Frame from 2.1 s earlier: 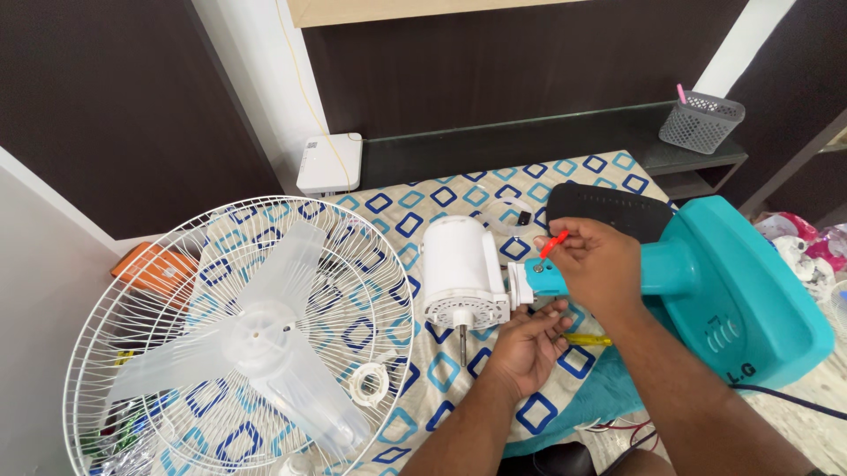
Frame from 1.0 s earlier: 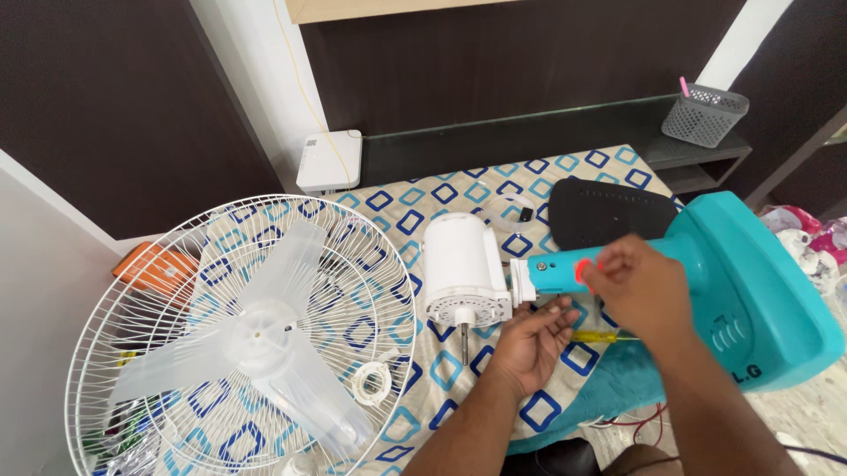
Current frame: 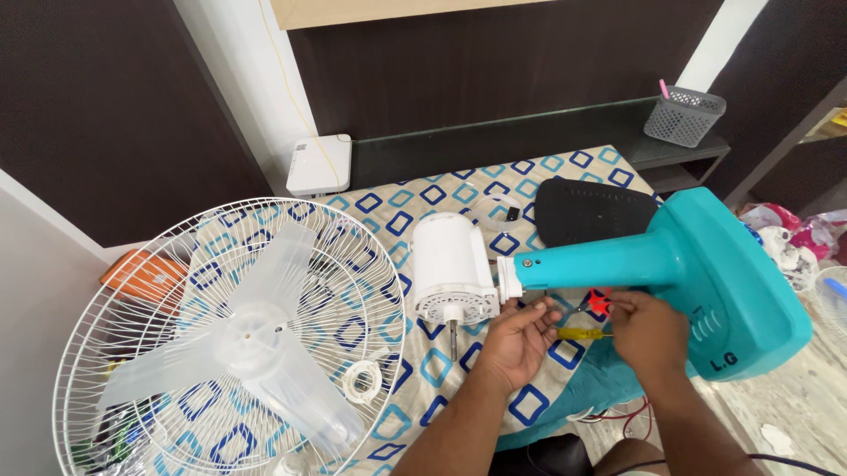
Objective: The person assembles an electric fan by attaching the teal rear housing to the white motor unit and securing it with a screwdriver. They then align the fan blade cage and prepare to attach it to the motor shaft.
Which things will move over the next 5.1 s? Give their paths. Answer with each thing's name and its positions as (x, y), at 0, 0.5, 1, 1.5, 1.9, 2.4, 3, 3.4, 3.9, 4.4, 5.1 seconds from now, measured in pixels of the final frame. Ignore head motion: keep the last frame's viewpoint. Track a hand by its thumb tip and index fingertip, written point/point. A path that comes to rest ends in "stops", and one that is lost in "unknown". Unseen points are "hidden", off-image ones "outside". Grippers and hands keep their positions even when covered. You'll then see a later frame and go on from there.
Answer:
red scissors: (598, 304) (606, 306) (617, 309) stops
left hand: (539, 305)/(536, 292) (539, 313)/(537, 293) (542, 319)/(537, 288) (542, 317)/(536, 288) (542, 318)/(535, 287) (543, 317)/(537, 286) (546, 320)/(536, 279) (547, 319)/(535, 280) (545, 320)/(534, 284) (545, 319)/(528, 288) (563, 390)/(566, 369)
right hand: (612, 306)/(613, 295) (533, 298)/(534, 258) (529, 289)/(532, 266) (529, 289)/(530, 262) (527, 286)/(537, 269) (529, 286)/(537, 251) (530, 285)/(531, 257) (530, 284)/(535, 251) (532, 288)/(539, 280) (587, 337)/(583, 314) (580, 350)/(576, 333)

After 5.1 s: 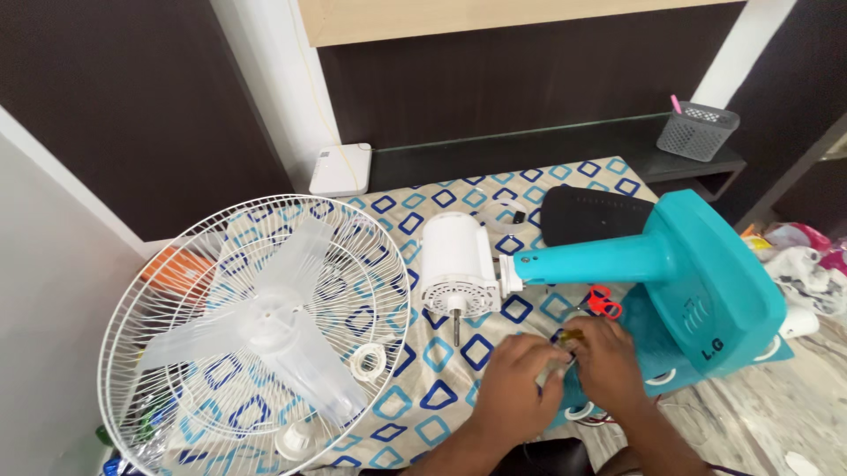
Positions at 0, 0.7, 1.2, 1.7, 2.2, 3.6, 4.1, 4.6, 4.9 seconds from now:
yellow screwdriver: (568, 338) (581, 318) (575, 299) (584, 298) (584, 310) hidden hidden (624, 300) (594, 259)
teal fan stand with white motor: (617, 259) (613, 257) (610, 258) (629, 253) (645, 257) (610, 258) (614, 262) (614, 262) (618, 268)
left hand: (553, 376)/(555, 356) (453, 352)/(460, 321) (471, 342)/(477, 319) (499, 280)/(493, 283) (489, 260)/(487, 270) (472, 232)/(458, 252) (547, 309)/(530, 259) (540, 314)/(527, 291) (535, 301)/(536, 263)
right hand: (575, 344)/(571, 328) (607, 293)/(573, 291) (594, 268)/(588, 268) (622, 266)/(606, 267) (657, 288)/(613, 261) (597, 258)/(600, 269) (598, 266)/(596, 277) (631, 288)/(633, 272) (595, 257)/(607, 242)

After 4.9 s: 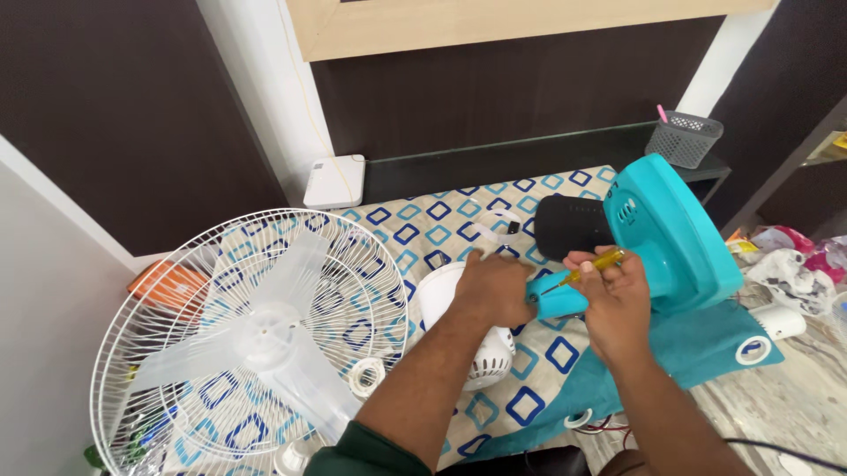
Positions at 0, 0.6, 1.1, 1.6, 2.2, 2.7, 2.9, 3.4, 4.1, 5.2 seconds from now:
yellow screwdriver: (585, 270) (569, 273) (549, 269) (550, 274) (543, 274) (546, 273) (542, 274) (538, 279) (545, 274) (546, 280)
left hand: (527, 311)/(528, 273) (559, 349)/(539, 308) (564, 344)/(544, 294) (562, 345)/(538, 299) (564, 347)/(539, 295) (561, 345)/(538, 294) (563, 348)/(541, 294) (562, 346)/(540, 293) (561, 346)/(543, 296) (523, 313)/(547, 304)
right hand: (586, 267)/(597, 252) (557, 274)/(584, 242) (548, 271)/(557, 240) (548, 263)/(563, 252) (550, 266)/(549, 252) (544, 269)/(552, 253) (549, 268)/(551, 253) (537, 273)/(540, 259) (546, 266)/(549, 252) (545, 276)/(542, 239)

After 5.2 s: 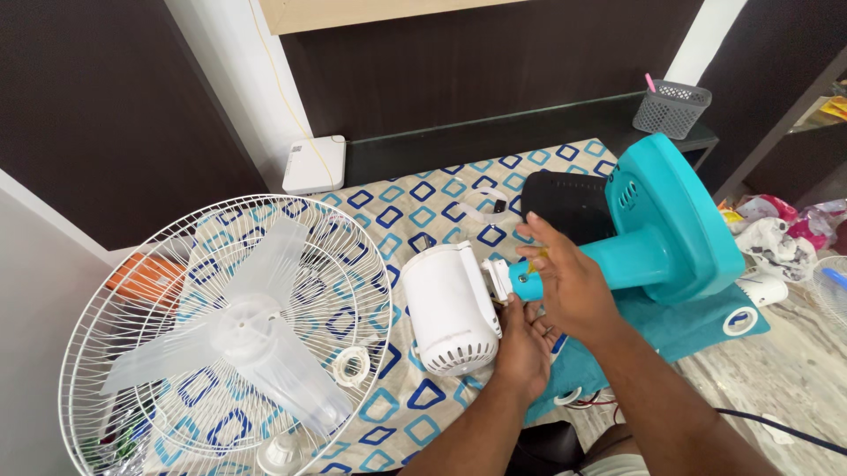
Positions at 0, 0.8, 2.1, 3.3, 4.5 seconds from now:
yellow screwdriver: (536, 262) (528, 244) (528, 255) (528, 256) (538, 266)
left hand: (513, 296)/(538, 285) (513, 296)/(544, 289) (533, 301)/(527, 283) stops
right hand: (535, 258)/(531, 220) (529, 268)/(514, 254) (524, 248)/(531, 224) (531, 248)/(535, 233) (536, 265)/(553, 256)

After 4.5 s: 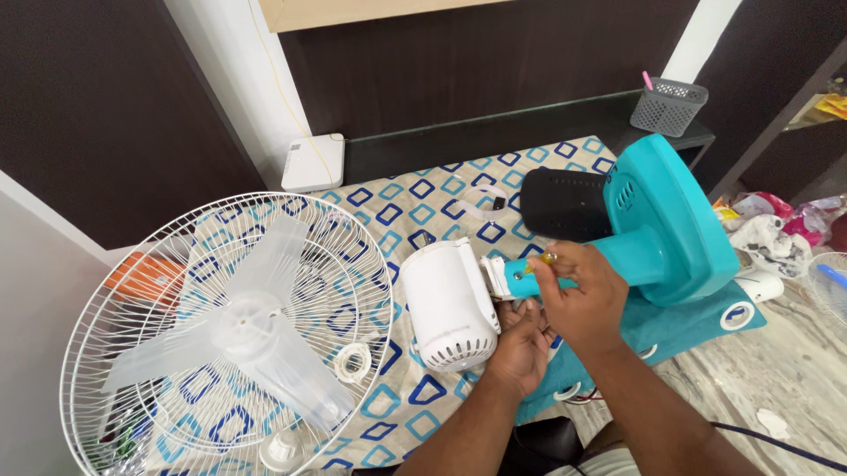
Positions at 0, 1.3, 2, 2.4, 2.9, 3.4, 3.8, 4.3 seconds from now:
right hand: (536, 260)/(552, 251) (528, 250)/(533, 239) (538, 242)/(546, 229) (528, 248)/(545, 235) (529, 249)/(544, 226) (538, 249)/(556, 226) (523, 252)/(549, 233) (536, 248)/(535, 223)

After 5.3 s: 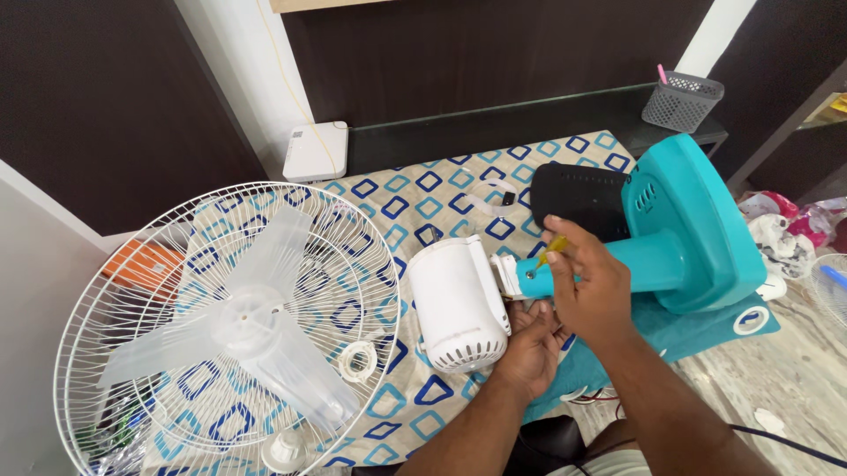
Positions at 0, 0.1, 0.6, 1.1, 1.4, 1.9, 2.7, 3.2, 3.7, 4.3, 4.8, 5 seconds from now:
yellow screwdriver: (551, 251) (554, 254) (614, 278) (596, 339) (557, 361) (312, 349) (223, 442) (224, 430) (239, 422) (235, 378) (418, 404) (403, 384)
small white plastic piece: hidden hidden hidden hidden hidden hidden hidden hidden hidden (452, 391) (582, 342) (578, 340)
left hand: (549, 301)/(539, 274) (552, 302)/(542, 275) (548, 303)/(536, 279) (534, 334)/(574, 344) (538, 393)/(556, 414) (298, 403)/(316, 403) (178, 439)/(174, 428) (206, 455)/(200, 427) (221, 448)/(221, 431) (240, 408)/(221, 393) (415, 425)/(414, 411) (417, 412)/(397, 379)
right hand: (552, 253)/(556, 225) (549, 254)/(558, 228) (627, 262)/(655, 255) (611, 319)/(622, 311) (561, 332)/(567, 314) (410, 403)/(412, 385) (359, 420)/(349, 356) (364, 418)/(364, 355) (391, 404)/(391, 389) (476, 396)/(450, 377) (568, 349)/(575, 335) (567, 346)/(572, 334)

